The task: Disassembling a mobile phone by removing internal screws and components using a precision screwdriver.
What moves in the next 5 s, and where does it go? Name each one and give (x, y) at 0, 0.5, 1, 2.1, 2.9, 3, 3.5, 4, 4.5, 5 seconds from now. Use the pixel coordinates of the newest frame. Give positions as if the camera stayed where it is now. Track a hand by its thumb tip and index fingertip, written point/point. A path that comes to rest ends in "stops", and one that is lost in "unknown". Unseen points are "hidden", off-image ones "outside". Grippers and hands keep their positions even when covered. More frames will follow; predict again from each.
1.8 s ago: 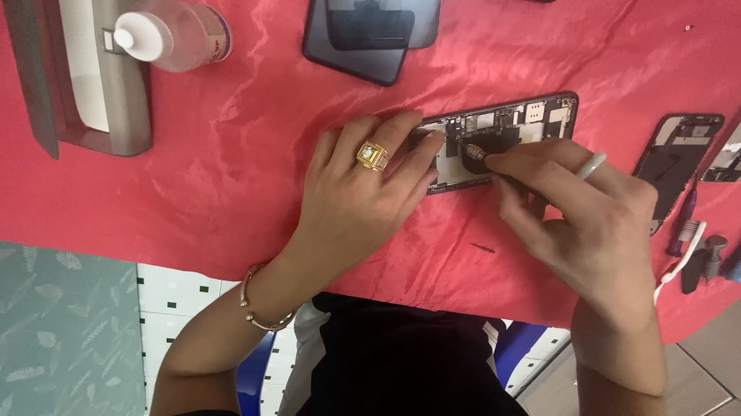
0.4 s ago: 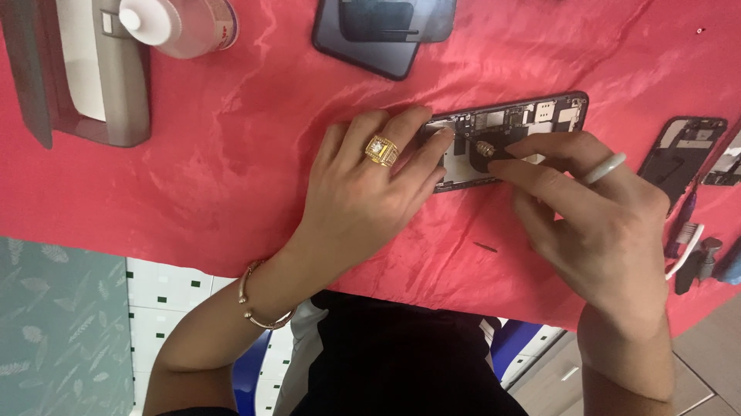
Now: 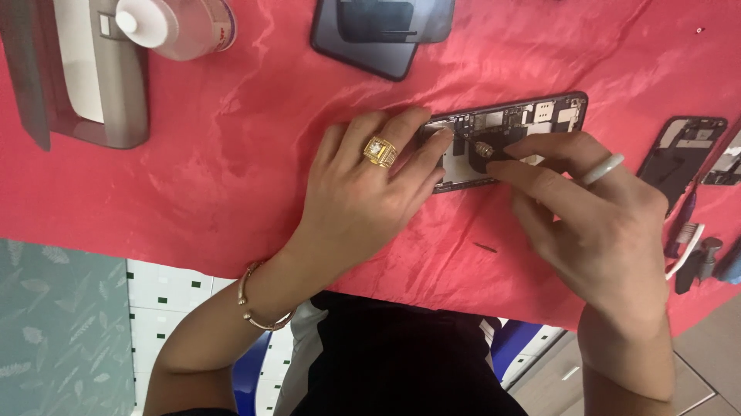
black precision screwdriver: (518, 163) (524, 164) (532, 165) (547, 174) (638, 299) (646, 308) (688, 386) (693, 412) outside outside
left hand: (436, 153)/(441, 137) (442, 156)/(445, 136) (451, 159)/(455, 130) (452, 159)/(457, 137) (548, 272)/(553, 260) (553, 274)/(556, 269) (587, 344)/(596, 335) (593, 372)/(608, 364) (595, 378)/(611, 371) (588, 383)/(610, 378)
right hand: (516, 171)/(497, 167) (522, 172)/(498, 173) (527, 178)/(505, 169) (535, 189)/(513, 179) (629, 301)/(611, 305) (637, 308)/(623, 315) (667, 386)/(678, 385) (674, 405)/(687, 400) (666, 406)/(679, 399) outside/(682, 409)

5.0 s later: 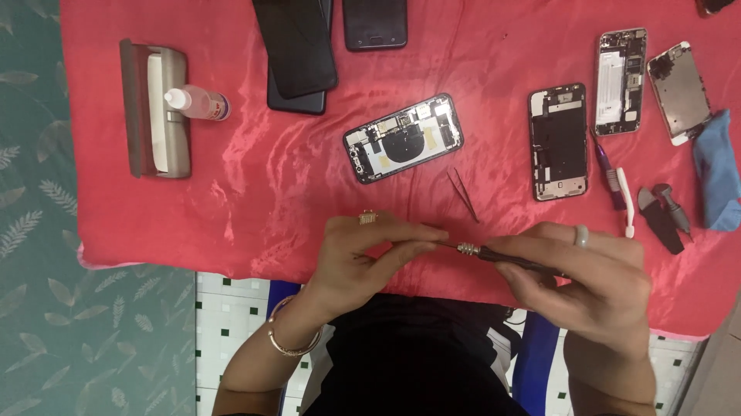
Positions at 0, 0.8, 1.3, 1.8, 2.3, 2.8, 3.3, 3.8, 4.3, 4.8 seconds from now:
black precision screwdriver: (508, 259) (502, 259) (457, 220) (450, 211) (475, 219) (468, 207) (444, 164) (413, 146) (410, 139) (410, 138)
left hand: (431, 245)/(439, 234) (422, 249)/(427, 239) (390, 222)/(388, 216) (384, 212)/(382, 206) (403, 216)/(403, 207) (395, 207)/(393, 192) (342, 142)/(349, 133) (333, 136)/(347, 135) (340, 106)/(340, 122) (344, 111)/(346, 121)
right hand: (491, 256)/(493, 243) (493, 271)/(493, 250) (441, 233)/(441, 211) (434, 214)/(437, 201) (452, 237)/(464, 202) (451, 214)/(459, 197) (426, 171)/(431, 155) (399, 148)/(405, 139) (394, 140)/(402, 128) (398, 139)/(402, 125)

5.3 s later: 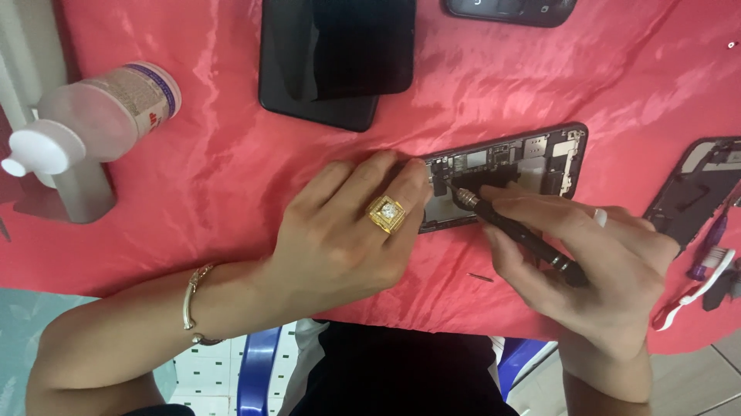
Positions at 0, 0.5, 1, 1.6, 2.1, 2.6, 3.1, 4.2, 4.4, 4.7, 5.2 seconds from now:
black precision screwdriver: (514, 230) (511, 228) (510, 229) (541, 249) (544, 282) (542, 307) (554, 316) (566, 331) (560, 329) (545, 315) (522, 283)
left hand: (419, 173)/(414, 184) (410, 170)/(415, 179) (415, 169)/(411, 183) (418, 180)/(411, 199) (422, 215)/(429, 223) (403, 217)/(424, 239) (425, 240)/(438, 263) (439, 268)/(438, 283) (435, 268)/(435, 278) (429, 251)/(425, 267) (430, 205)/(420, 218)
right hand: (491, 211)/(503, 201) (488, 209)/(500, 199) (482, 212)/(496, 200) (518, 228)/(542, 226) (517, 262)/(540, 254) (517, 277)/(543, 270) (524, 291)/(551, 279) (565, 305)/(548, 291) (520, 316)/(552, 292) (535, 285)/(531, 281) (485, 265)/(512, 261)

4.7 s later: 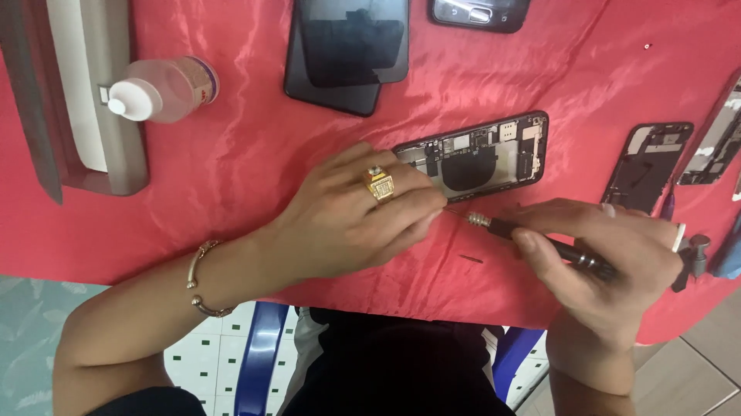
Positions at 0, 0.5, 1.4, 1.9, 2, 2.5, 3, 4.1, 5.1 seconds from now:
black precision screwdriver: (528, 238) (508, 222) (494, 196) (489, 196) (489, 196) (487, 189) (473, 185) (469, 192) (506, 204)
left hand: (432, 193)/(428, 208) (428, 165)/(421, 176) (383, 133)/(401, 149) (374, 135)/(394, 152) (373, 137)/(396, 152) (378, 146)/(392, 156) (390, 161)/(386, 161) (380, 152)/(379, 164) (407, 152)/(399, 156)
right hand: (518, 219)/(515, 221) (477, 211)/(498, 204) (468, 185)/(487, 178) (463, 183)/(484, 177) (462, 182)/(483, 175) (461, 180)/(482, 171) (446, 168)/(469, 173) (449, 174)/(466, 175) (494, 195)/(489, 188)

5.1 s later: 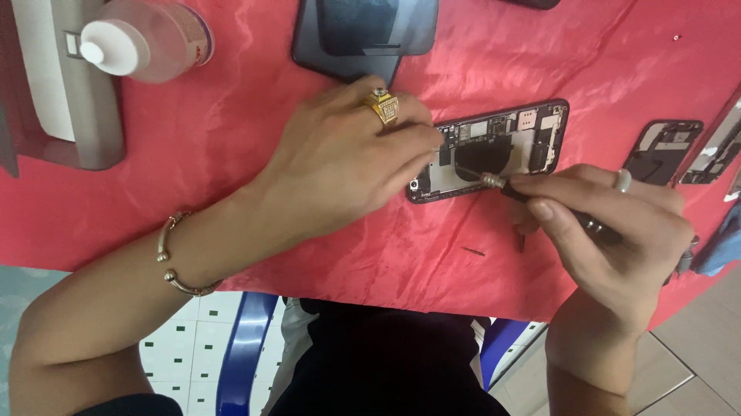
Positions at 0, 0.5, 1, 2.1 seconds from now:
black precision screwdriver: (541, 201) (547, 225) (556, 232) (549, 231)
left hand: (432, 140)/(422, 144) (456, 178)/(453, 177) (459, 189)/(461, 177) (456, 185)/(459, 178)
right hand: (529, 191)/(520, 183) (537, 218)/(529, 200) (552, 225)/(539, 207) (540, 218)/(528, 206)

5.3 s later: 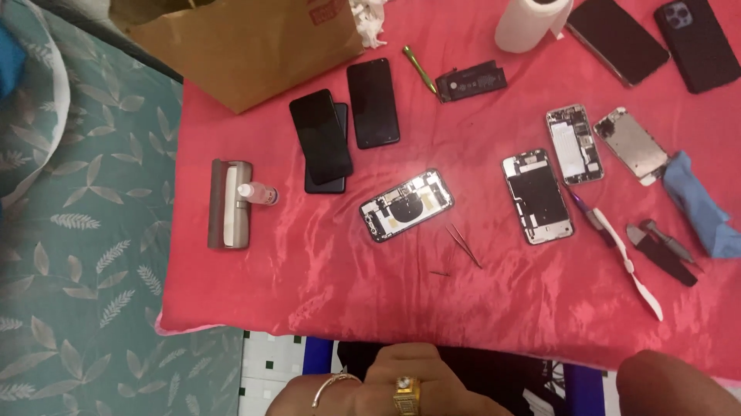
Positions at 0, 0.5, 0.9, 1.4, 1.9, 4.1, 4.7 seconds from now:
black precision screwdriver: hidden hidden hidden (516, 308) (497, 290) (488, 247) (488, 254)
right hand: (492, 405)/(433, 385) (441, 407)/(437, 386) (693, 415)/outside (506, 316)/(512, 296) (496, 299)/(495, 280) (485, 245)/(478, 239) (486, 253)/(478, 246)

